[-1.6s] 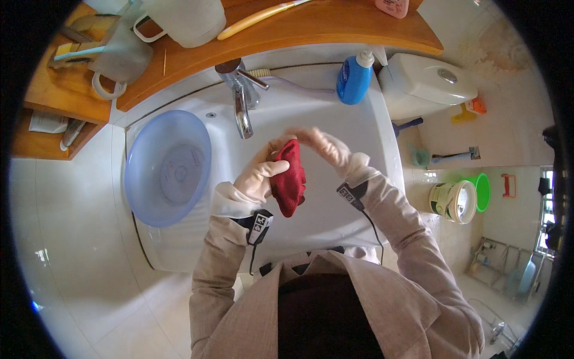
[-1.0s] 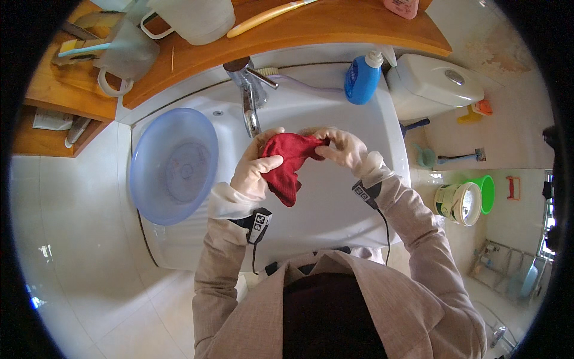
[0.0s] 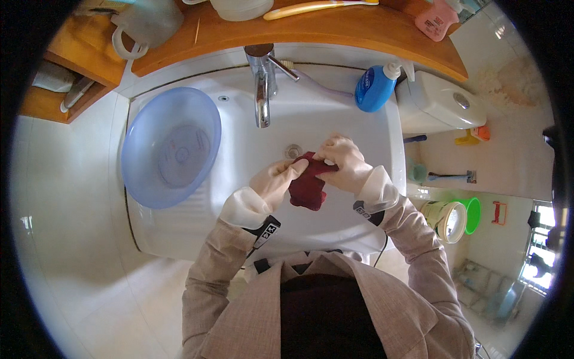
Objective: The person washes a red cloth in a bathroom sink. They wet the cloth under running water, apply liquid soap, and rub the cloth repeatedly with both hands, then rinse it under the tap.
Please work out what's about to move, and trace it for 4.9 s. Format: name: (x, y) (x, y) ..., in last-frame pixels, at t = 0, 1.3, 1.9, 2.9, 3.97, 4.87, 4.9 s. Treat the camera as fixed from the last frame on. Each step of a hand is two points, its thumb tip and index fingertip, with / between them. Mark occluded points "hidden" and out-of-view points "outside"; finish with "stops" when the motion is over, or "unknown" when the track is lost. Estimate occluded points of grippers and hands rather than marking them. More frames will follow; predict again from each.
red cloth: (309, 181) (284, 184) (275, 172) (264, 176) (294, 171) (293, 164) (295, 162)
left hand: (301, 159)/(300, 168) (282, 179)/(289, 157) (259, 158)/(262, 135) (257, 142)/(268, 134) (284, 147)/(301, 155) (293, 148)/(300, 152) (297, 151)/(302, 154)
right hand: (321, 175)/(317, 159) (312, 191)/(302, 185) (301, 156)/(289, 155) (285, 179)/(288, 165) (296, 164)/(298, 159) (293, 156)/(300, 155) (289, 159)/(296, 157)

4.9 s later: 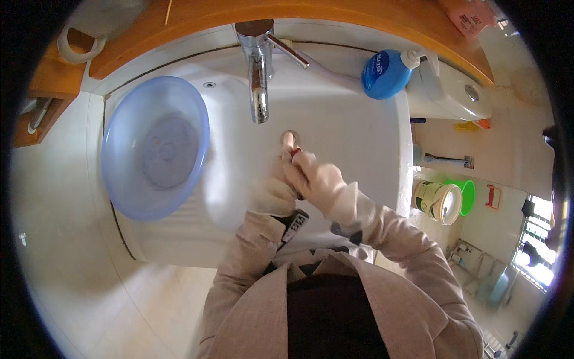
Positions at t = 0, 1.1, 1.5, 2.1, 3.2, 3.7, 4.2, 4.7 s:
red cloth: (295, 154) (305, 182) (310, 166) (311, 174) (306, 162) (315, 164) (298, 152) (303, 165)
left hand: (296, 140)/(301, 143) (313, 157)/(307, 151) (313, 159)/(308, 158) (301, 150)/(310, 164) (298, 146)/(308, 152) (308, 144)/(312, 154) (291, 142)/(299, 148) (306, 158)/(302, 155)
right hand: (290, 154)/(297, 150) (289, 138)/(293, 135) (319, 146)/(319, 147) (295, 142)/(300, 141) (292, 151)/(300, 147) (306, 140)/(311, 145) (302, 155)/(310, 143) (292, 142)/(299, 147)

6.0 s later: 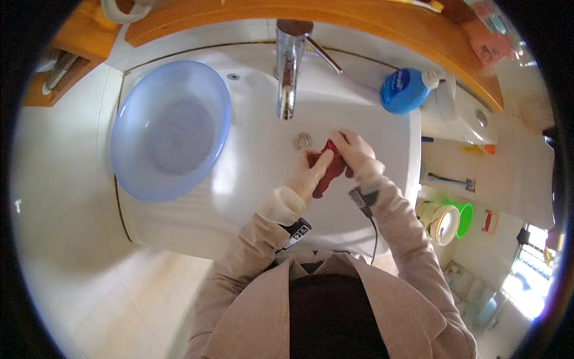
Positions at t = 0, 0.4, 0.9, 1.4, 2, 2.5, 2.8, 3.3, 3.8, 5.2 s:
red cloth: (331, 167) (312, 157) (325, 172) (317, 176) (313, 168) (304, 160) (308, 189) (309, 160) (309, 186) (304, 174)
left hand: (323, 150)/(320, 155) (312, 143)/(318, 155) (319, 156)/(316, 163) (307, 152)/(313, 162) (307, 161)/(310, 159) (312, 156)/(316, 150) (326, 169)/(317, 157) (308, 165)/(307, 160) (317, 148)/(318, 159) (299, 149)/(312, 157)
right hand: (332, 138)/(332, 145) (306, 154)/(312, 152) (320, 131)/(322, 139) (306, 137)/(310, 139) (327, 173)/(326, 165) (296, 169)/(304, 160) (309, 161)/(306, 146) (329, 144)/(329, 137) (306, 155)/(305, 138) (305, 155)/(318, 155)

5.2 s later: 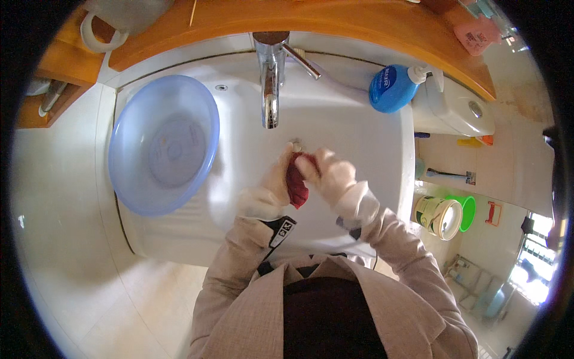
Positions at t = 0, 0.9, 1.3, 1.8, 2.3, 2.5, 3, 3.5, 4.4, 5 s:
red cloth: (297, 180) (315, 162) (318, 171) (323, 165) (314, 189) (318, 178) (315, 178) (312, 163) (309, 188) (337, 171)
left hand: (291, 155)/(305, 162) (307, 160)/(313, 158) (324, 172)/(318, 157) (329, 168)/(329, 167) (313, 147)/(320, 152) (308, 150)/(320, 158) (310, 146)/(318, 164) (310, 155)/(314, 157) (304, 144)/(317, 158) (327, 154)/(335, 169)
right hand: (296, 161)/(310, 160) (328, 147)/(331, 141) (309, 168)/(311, 156) (333, 146)/(330, 149) (313, 170)/(307, 158) (317, 162)/(314, 146) (319, 164)/(315, 144) (325, 149)/(333, 146) (311, 158)/(314, 159) (322, 154)/(329, 150)

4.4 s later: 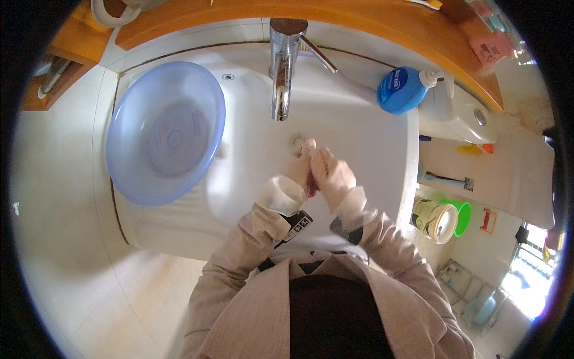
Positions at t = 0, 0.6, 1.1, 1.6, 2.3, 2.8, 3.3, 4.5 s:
red cloth: (311, 184) (341, 168) (326, 162) (323, 171) (317, 162) (318, 177) (308, 190) (321, 158)
left hand: (309, 139)/(321, 154) (332, 151)/(339, 166) (320, 144)/(323, 148) (308, 136)/(319, 145) (306, 161)/(311, 153) (313, 153)/(316, 155) (325, 160)/(326, 158) (310, 147)/(316, 146)
right hand: (315, 154)/(318, 155) (326, 151)/(333, 147) (335, 141)/(324, 140) (317, 142)/(319, 143) (333, 149)/(330, 146) (307, 143)/(310, 136) (306, 148)/(313, 149) (311, 134)/(317, 137)

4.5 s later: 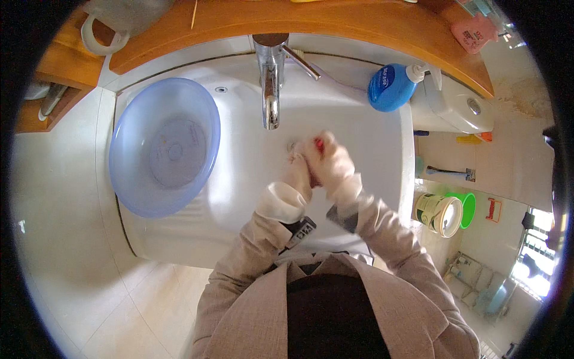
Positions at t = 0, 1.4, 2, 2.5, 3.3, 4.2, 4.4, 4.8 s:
red cloth: (317, 162) (294, 167) (311, 154) (307, 169) (312, 174) (305, 185) (299, 169) (305, 164)
left hand: (306, 152)/(312, 150) (300, 154)/(305, 151) (291, 155)/(287, 151) (297, 165)/(308, 152) (309, 150)/(313, 142) (324, 184)/(313, 160) (304, 150)/(314, 153) (292, 152)/(298, 150)
right hand: (305, 140)/(312, 141) (283, 167)/(299, 158) (322, 137)/(325, 140) (350, 154)/(346, 148) (307, 136)/(309, 140) (293, 146)/(299, 146) (297, 146)/(301, 147) (316, 142)/(323, 133)

